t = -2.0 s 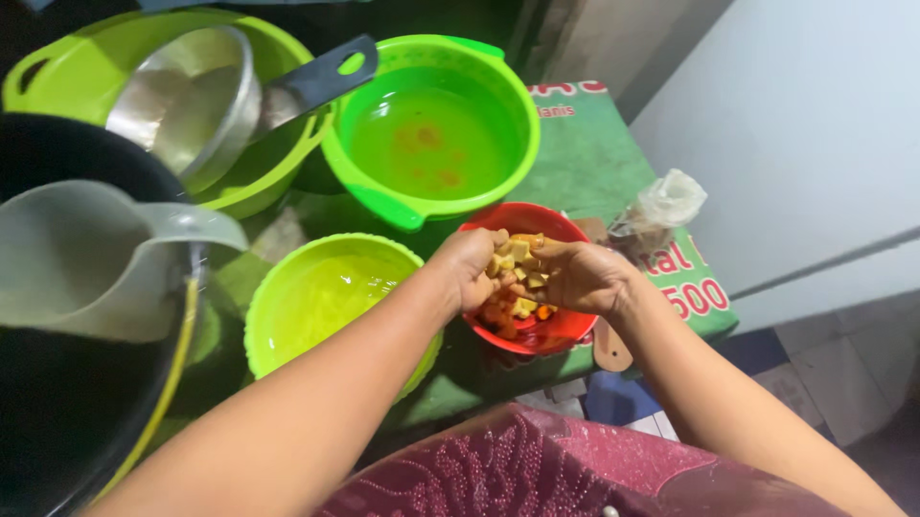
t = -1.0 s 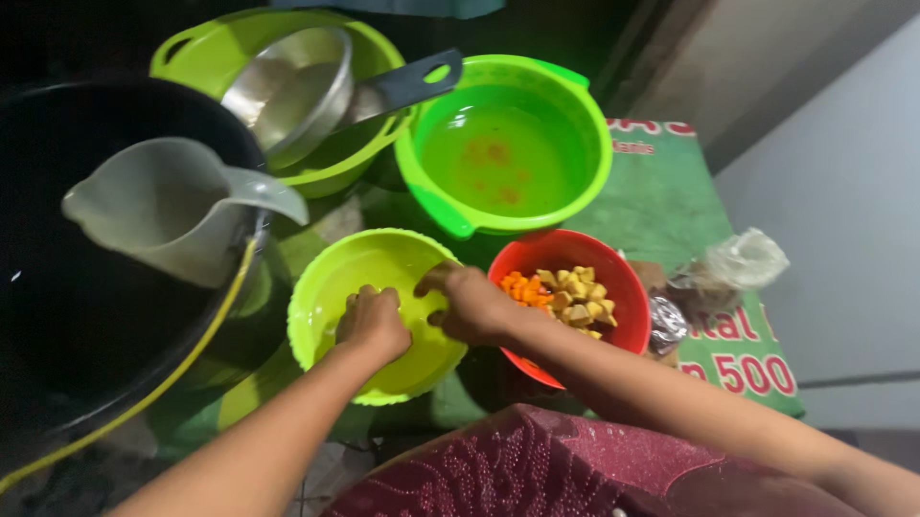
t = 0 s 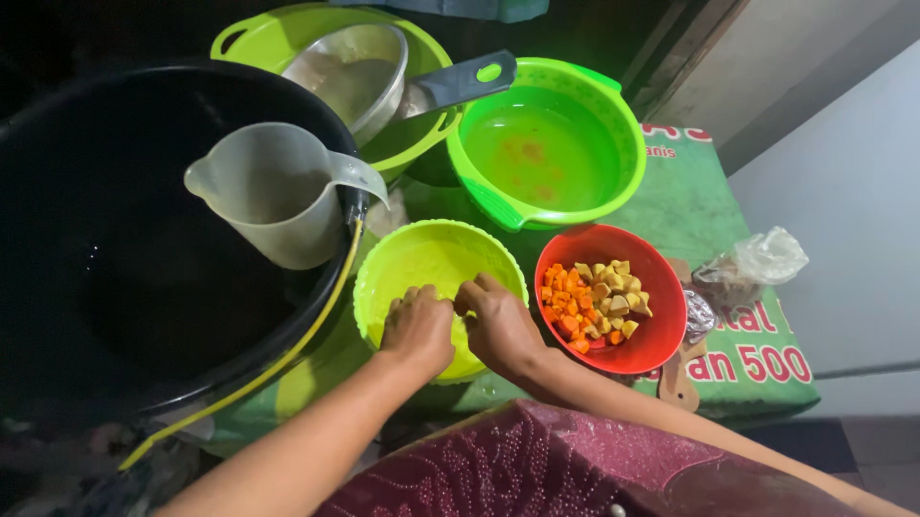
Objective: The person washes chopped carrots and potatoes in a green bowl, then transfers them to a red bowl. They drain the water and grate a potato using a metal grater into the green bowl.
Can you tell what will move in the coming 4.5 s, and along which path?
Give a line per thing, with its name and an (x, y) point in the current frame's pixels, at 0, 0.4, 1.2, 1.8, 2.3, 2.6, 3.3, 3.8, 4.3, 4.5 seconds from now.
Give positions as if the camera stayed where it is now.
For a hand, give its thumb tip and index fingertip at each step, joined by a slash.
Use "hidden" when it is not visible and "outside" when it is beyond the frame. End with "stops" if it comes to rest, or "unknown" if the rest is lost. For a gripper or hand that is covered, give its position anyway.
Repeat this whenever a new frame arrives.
small lime-green scalloped bowl: (440, 297) (440, 297) (446, 305) (477, 269) (529, 184) (537, 155) (557, 166) (561, 157) (555, 162) (555, 166)
left hand: (435, 333)/(442, 320) (407, 342)/(403, 305) (388, 346)/(374, 302) (422, 303)/(410, 272) (470, 197)/(464, 177) (481, 149)/(484, 135) (515, 131)/(510, 130) (526, 110)/(521, 116) (533, 94)/(519, 103) (541, 83)/(523, 94)
right hand: (471, 322)/(464, 312) (488, 323)/(492, 305) (500, 340)/(505, 317) (548, 301)/(550, 270) (601, 218)/(594, 212) (605, 187)/(595, 191) (621, 184)/(608, 202) (626, 174)/(609, 194) stops

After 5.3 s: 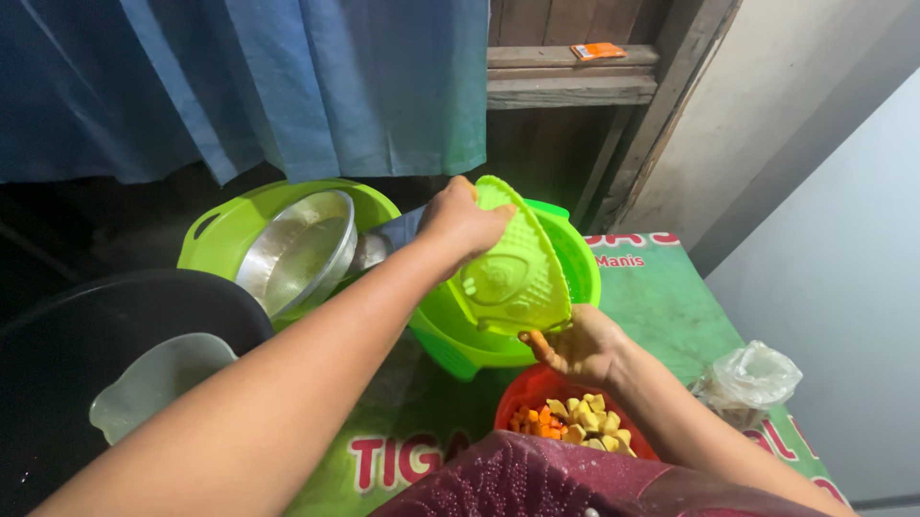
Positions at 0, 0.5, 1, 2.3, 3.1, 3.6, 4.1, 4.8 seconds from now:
small lime-green scalloped bowl: (510, 266) (522, 261) (519, 260) (512, 243) (515, 241) (483, 360) (437, 459) (429, 456)
left hand: (514, 208)/(474, 195) (571, 230)/(550, 196) (569, 239)/(552, 208) (554, 240)/(536, 200) (537, 234)/(490, 176) (444, 399)/(414, 396) outside/(406, 504) (384, 509)/(394, 492)
right hand: (544, 309)/(523, 322) (514, 316)/(484, 326) (513, 313)/(484, 323) (511, 291)/(480, 312) (535, 296)/(524, 305) (569, 360)/(565, 326) (513, 444)/(513, 435) (506, 475)/(518, 438)

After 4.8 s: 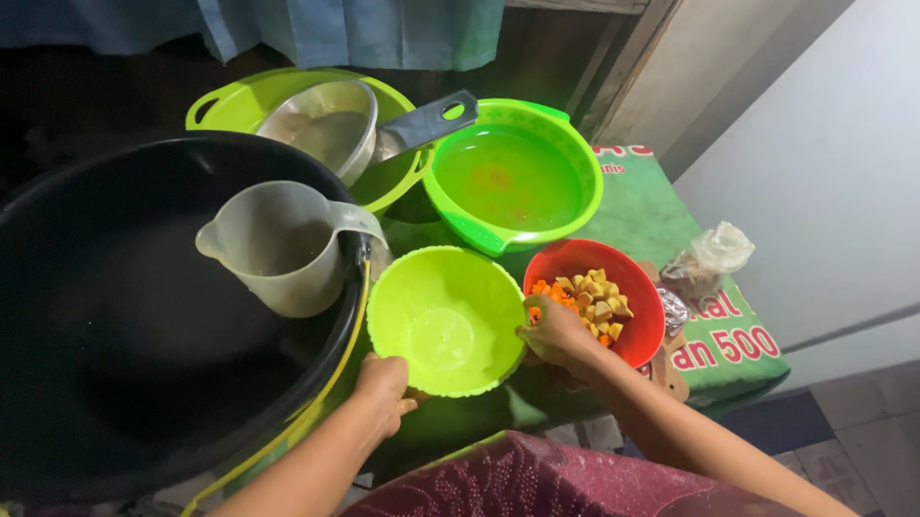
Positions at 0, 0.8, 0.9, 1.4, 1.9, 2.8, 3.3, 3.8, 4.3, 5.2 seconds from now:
small lime-green scalloped bowl: (447, 320) (444, 322) (445, 322) (448, 319) (448, 319) (452, 312) (436, 323) (461, 333) (476, 326) (476, 326)
flat metal grater with gray handle: (411, 131) (411, 131) (411, 131) (411, 131) (411, 131) (411, 131) (411, 131) (411, 131) (422, 149) (529, 183)
shallow stainless steel bowl: (319, 131) (319, 131) (319, 131) (319, 131) (319, 131) (319, 131) (319, 131) (319, 131) (319, 131) (426, 151)
left hand: (408, 364)/(414, 353) (417, 359)/(426, 356) (419, 356)/(427, 355) (416, 356)/(429, 354) (413, 349)/(424, 345) (405, 336)/(387, 284) (421, 313)/(408, 269) (418, 272)/(404, 244) (434, 257)/(414, 229) (418, 210)/(390, 233)
right hand: (518, 331)/(525, 305) (523, 330)/(522, 300) (523, 328)/(523, 297) (525, 329)/(525, 298) (527, 333)/(529, 305) (523, 332)/(524, 286) (505, 312)/(500, 291) (478, 133)/(484, 141) (466, 111)/(457, 112) (568, 181)/(560, 174)

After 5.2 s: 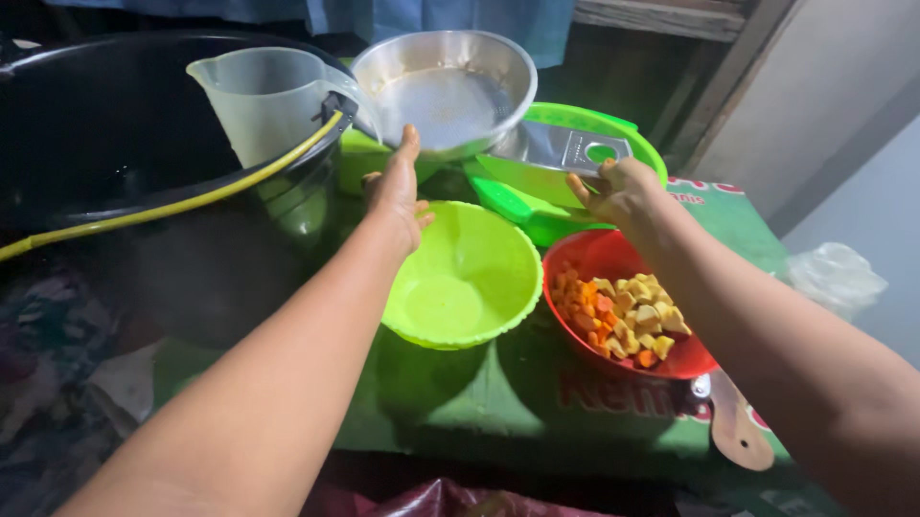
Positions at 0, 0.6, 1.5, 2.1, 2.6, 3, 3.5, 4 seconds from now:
small lime-green scalloped bowl: (456, 274) (456, 274) (456, 274) (456, 274) (456, 274) (463, 288) (462, 320) (458, 301)
flat metal grater with gray handle: (553, 148) (645, 110) (630, 140) (628, 180) (550, 112) (499, 159) (474, 195) (432, 183)
shallow stainless steel bowl: (443, 95) (449, 81) (427, 106) (431, 183) stops
left hand: (414, 131)/(390, 175) (449, 113)/(425, 103) (446, 128)/(431, 106) (564, 179)/(557, 162) (497, 32)/(489, 19) (475, 54)/(475, 44) (451, 137)/(466, 132) (414, 114)/(432, 127)
right hand: (606, 168)/(598, 161) (730, 142)/(717, 130) (734, 154)/(726, 153) (714, 115)/(698, 130) (501, 346)/(507, 306) (502, 353)/(496, 344) (520, 408)/(521, 381) (505, 381)/(508, 375)

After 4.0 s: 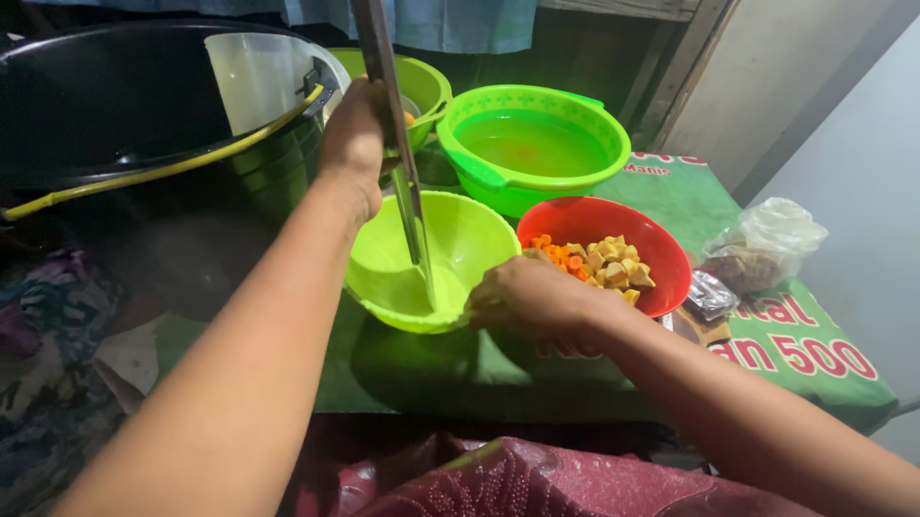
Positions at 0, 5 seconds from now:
right hand: (479, 327)/(482, 324) (541, 283)/(551, 267)

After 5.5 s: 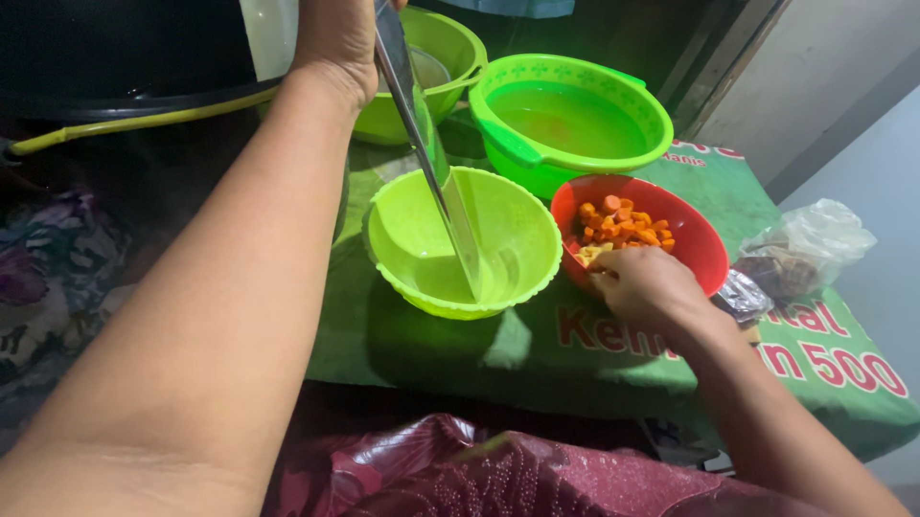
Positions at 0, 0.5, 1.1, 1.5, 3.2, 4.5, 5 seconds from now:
flat metal grater with gray handle: hidden (430, 147) (400, 137) (401, 147) (411, 170) (413, 142) (408, 141)
single potato chunk: hidden hidden hidden hidden hidden (437, 120) (442, 152)
right hand: (595, 275)/(595, 270) (517, 312)/(515, 277) (537, 320)/(532, 310) (565, 274)/(558, 256) (604, 261)/(585, 252) (441, 114)/(436, 111) (450, 152)/(449, 150)

